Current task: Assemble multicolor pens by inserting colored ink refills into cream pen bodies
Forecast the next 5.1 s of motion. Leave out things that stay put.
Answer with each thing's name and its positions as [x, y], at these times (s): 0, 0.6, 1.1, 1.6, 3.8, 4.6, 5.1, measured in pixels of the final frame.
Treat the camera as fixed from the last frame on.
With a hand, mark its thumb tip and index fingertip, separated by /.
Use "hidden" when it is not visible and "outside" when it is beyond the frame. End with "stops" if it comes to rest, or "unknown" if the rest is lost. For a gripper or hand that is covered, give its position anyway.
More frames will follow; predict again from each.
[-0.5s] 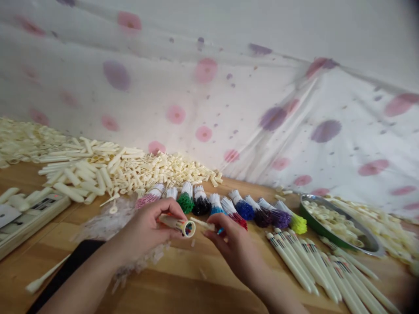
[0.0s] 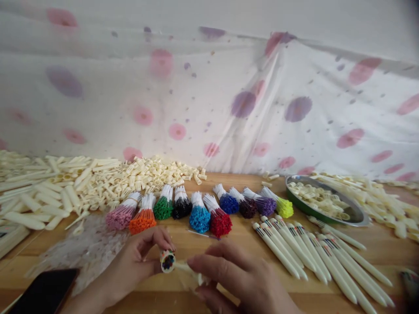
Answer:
cream multicolor pen body: [167, 259] [169, 259] [167, 260] [170, 263] [184, 260] [186, 256] [188, 251]
cream pen cap with stem: [191, 271] [182, 274] [180, 271] [191, 257] [211, 240] [206, 239] [212, 231]
left hand: [172, 260]/[164, 253] [177, 263]/[169, 258] [177, 268]/[173, 261] [174, 267]/[175, 263] [171, 267]/[175, 254] [177, 270]/[184, 256] [177, 265]/[181, 262]
right hand: [198, 291]/[188, 266] [189, 277]/[182, 275] [186, 271]/[178, 273] [190, 262]/[197, 267] [212, 228]/[216, 248] [204, 221]/[219, 245] [209, 213]/[221, 234]

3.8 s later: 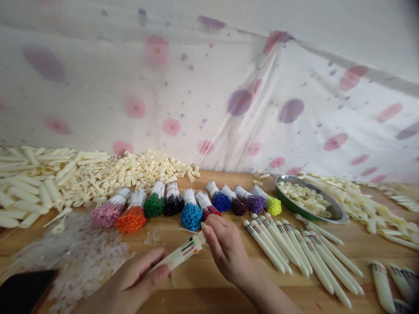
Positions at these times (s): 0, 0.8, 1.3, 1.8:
cream multicolor pen body: [174, 258] [176, 254] [178, 249] [179, 261]
cream pen cap with stem: [202, 237] [197, 237] [204, 229] [206, 229]
left hand: [160, 265]/[164, 252] [166, 269]/[174, 254] [166, 263]/[171, 260] [175, 255]/[173, 296]
right hand: [203, 226]/[207, 246] [196, 218]/[210, 243] [201, 211]/[213, 231] [204, 211]/[217, 231]

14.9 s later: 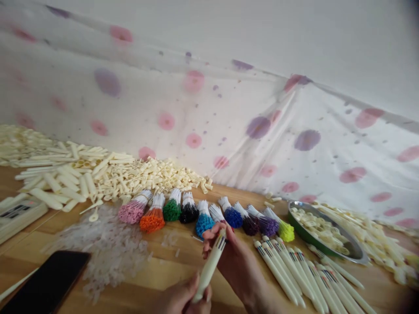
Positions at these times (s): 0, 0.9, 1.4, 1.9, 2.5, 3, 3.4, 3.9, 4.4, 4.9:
cream multicolor pen body: [209, 266] [259, 249] [261, 253] [267, 267] stops
cream pen cap with stem: [223, 234] [254, 239] [251, 242] stops
cream pen cap with stem: hidden hidden hidden hidden [126, 205] [177, 240] [155, 214] [156, 214] [179, 243] [187, 250]
left hand: [202, 270]/[205, 298] [108, 192]/[108, 188] [85, 198]/[83, 193] [96, 202]/[94, 199] [133, 204]/[131, 200] [180, 236]/[179, 234] [156, 209]/[154, 209] [158, 209]/[155, 209] [175, 241]/[178, 239] [185, 248]/[184, 248]
right hand: [226, 227]/[215, 233] [251, 241]/[251, 237] [252, 241]/[252, 235] [193, 278]/[191, 276] [189, 262]/[191, 272] [212, 244]/[210, 249] [190, 263]/[197, 269] [184, 259]/[177, 258] [205, 243]/[206, 244] [201, 246]/[202, 251]

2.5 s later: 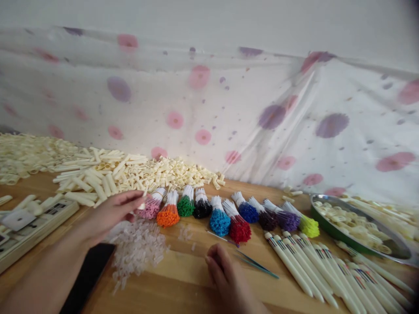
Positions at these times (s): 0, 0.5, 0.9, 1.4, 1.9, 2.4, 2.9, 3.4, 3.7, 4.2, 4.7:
cream pen cap with stem: [142, 201] [193, 233] [171, 209] [171, 210] [194, 236] [203, 242] [208, 244] [208, 243] [208, 244] stops
left hand: [148, 200]/[146, 197] [194, 230]/[192, 228] [169, 205]/[167, 204] [171, 204]/[169, 204] [190, 234]/[192, 233] [200, 241]/[198, 241] [207, 244]/[201, 248] [211, 242]/[203, 249] [209, 242]/[204, 250] [211, 244]/[202, 251] [210, 244]/[200, 254]
right hand: [204, 255]/[207, 264] [226, 237]/[224, 243] [206, 256]/[213, 262] [200, 252]/[193, 250] [218, 236]/[220, 238] [214, 239]/[217, 244] [213, 241]/[212, 252] [214, 240]/[215, 253] [212, 241]/[212, 252] [210, 234]/[214, 259] [210, 237]/[208, 254]

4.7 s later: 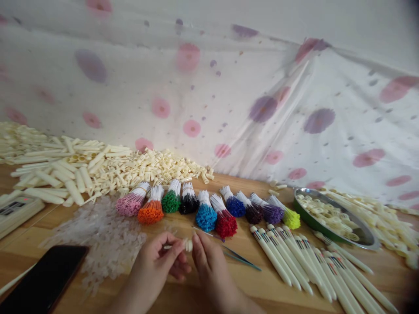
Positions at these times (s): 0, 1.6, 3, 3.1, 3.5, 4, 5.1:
cream pen cap with stem: [188, 245] [188, 282] stops
right hand: [193, 236]/[191, 254] [172, 239]/[172, 236] [191, 252]/[190, 256] [188, 253]/[188, 258] [186, 252]/[187, 257] [184, 258]/[185, 268] [186, 249]/[189, 269]

